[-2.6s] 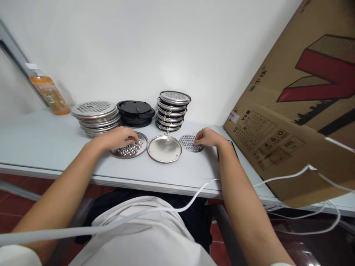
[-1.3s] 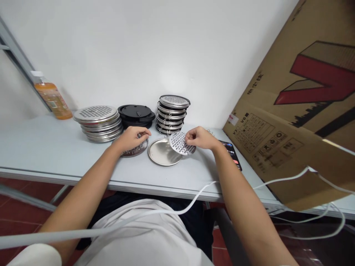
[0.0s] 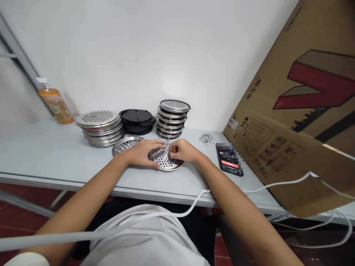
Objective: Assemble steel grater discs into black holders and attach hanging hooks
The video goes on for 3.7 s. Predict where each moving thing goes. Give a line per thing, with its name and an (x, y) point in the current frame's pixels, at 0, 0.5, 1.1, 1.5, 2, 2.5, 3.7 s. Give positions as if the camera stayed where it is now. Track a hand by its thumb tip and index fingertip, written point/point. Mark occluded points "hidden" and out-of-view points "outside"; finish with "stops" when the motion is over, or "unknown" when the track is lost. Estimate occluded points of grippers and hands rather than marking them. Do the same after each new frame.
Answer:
left hand: (159, 169)/(166, 148) (160, 169)/(166, 154) (163, 165)/(168, 153) (163, 165)/(169, 152) (164, 165)/(168, 151) (136, 161)/(142, 146) (133, 167)/(138, 153)
right hand: (172, 154)/(171, 155) (177, 148)/(174, 150) (180, 147)/(177, 151) (178, 146)/(174, 143) (173, 156)/(170, 140) (174, 155)/(171, 142) (200, 127)/(199, 130)

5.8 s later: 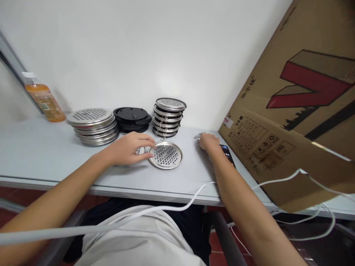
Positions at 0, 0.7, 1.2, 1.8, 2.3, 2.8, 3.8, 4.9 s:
small metal hanging hook: hidden (198, 138) (198, 138) (170, 130) (170, 134) (169, 132) (171, 133) (171, 138)
left hand: (152, 155)/(157, 150) (193, 147)/(197, 150) (194, 149)/(194, 148) (169, 128)/(166, 130) (168, 135)/(167, 136) (168, 136)/(166, 139) (169, 135)/(171, 135) (170, 139)/(170, 140)
right hand: (202, 141)/(201, 139) (202, 143)/(199, 140) (198, 143)/(199, 144) (171, 131)/(171, 127) (170, 135)/(172, 134) (169, 135)/(171, 131) (171, 135)/(173, 131) (171, 139)/(171, 136)

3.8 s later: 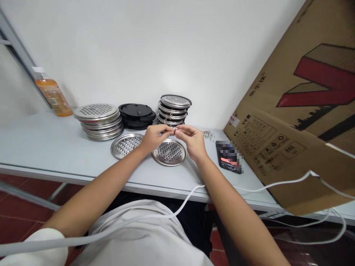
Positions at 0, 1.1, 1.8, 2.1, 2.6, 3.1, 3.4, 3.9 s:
left hand: (173, 132)/(175, 132) (174, 135)/(174, 136) (175, 134)/(174, 135) (175, 135)/(175, 136) (175, 138)/(175, 135) (175, 138)/(173, 138) stops
right hand: (175, 131)/(178, 127) (175, 136)/(175, 132) (175, 132)/(177, 132) (173, 134)/(175, 135) (176, 133)/(177, 134) (175, 134)/(176, 136) (174, 133)/(175, 136) (174, 133)/(174, 134)

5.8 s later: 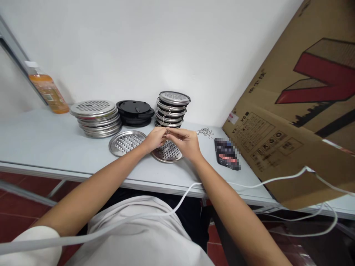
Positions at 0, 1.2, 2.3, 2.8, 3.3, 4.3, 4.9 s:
right hand: (167, 136)/(166, 130) (170, 134)/(168, 134) (174, 128)/(177, 128) (171, 130)/(173, 128) (172, 131)/(170, 126) (175, 130)/(170, 125) (175, 129)/(172, 126)

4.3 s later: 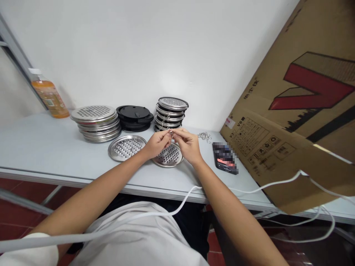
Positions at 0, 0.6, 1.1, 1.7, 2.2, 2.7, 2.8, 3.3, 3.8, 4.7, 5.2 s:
right hand: (174, 135)/(169, 130) (173, 134)/(171, 131) (174, 134)/(171, 132) (173, 135)/(172, 134) (172, 136)/(172, 137) (173, 139)/(173, 141) (173, 139)/(173, 142) (173, 139)/(173, 143) (174, 140)/(174, 143) (174, 141)/(173, 141) (174, 140)/(172, 139)

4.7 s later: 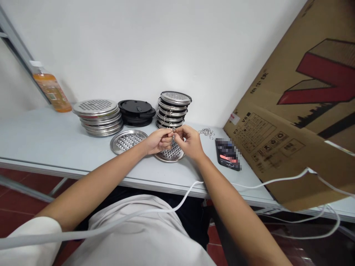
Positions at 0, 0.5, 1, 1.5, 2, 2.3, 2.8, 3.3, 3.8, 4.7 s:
left hand: (174, 130)/(170, 137) (176, 129)/(171, 137) (177, 132)/(176, 132) (176, 132)/(174, 130) (173, 132)/(174, 132) (172, 133)/(173, 133) (172, 132)/(173, 131) (171, 132)/(173, 132) (171, 133)/(172, 134) (174, 134)/(169, 134)
right hand: (176, 135)/(175, 136) (176, 135)/(174, 133) (180, 127)/(181, 122) (174, 130)/(174, 129) (172, 134)/(171, 132) (173, 133)/(172, 134) (174, 133)/(172, 133) (174, 134)/(172, 134) (173, 136)/(175, 141) (175, 137)/(171, 141)

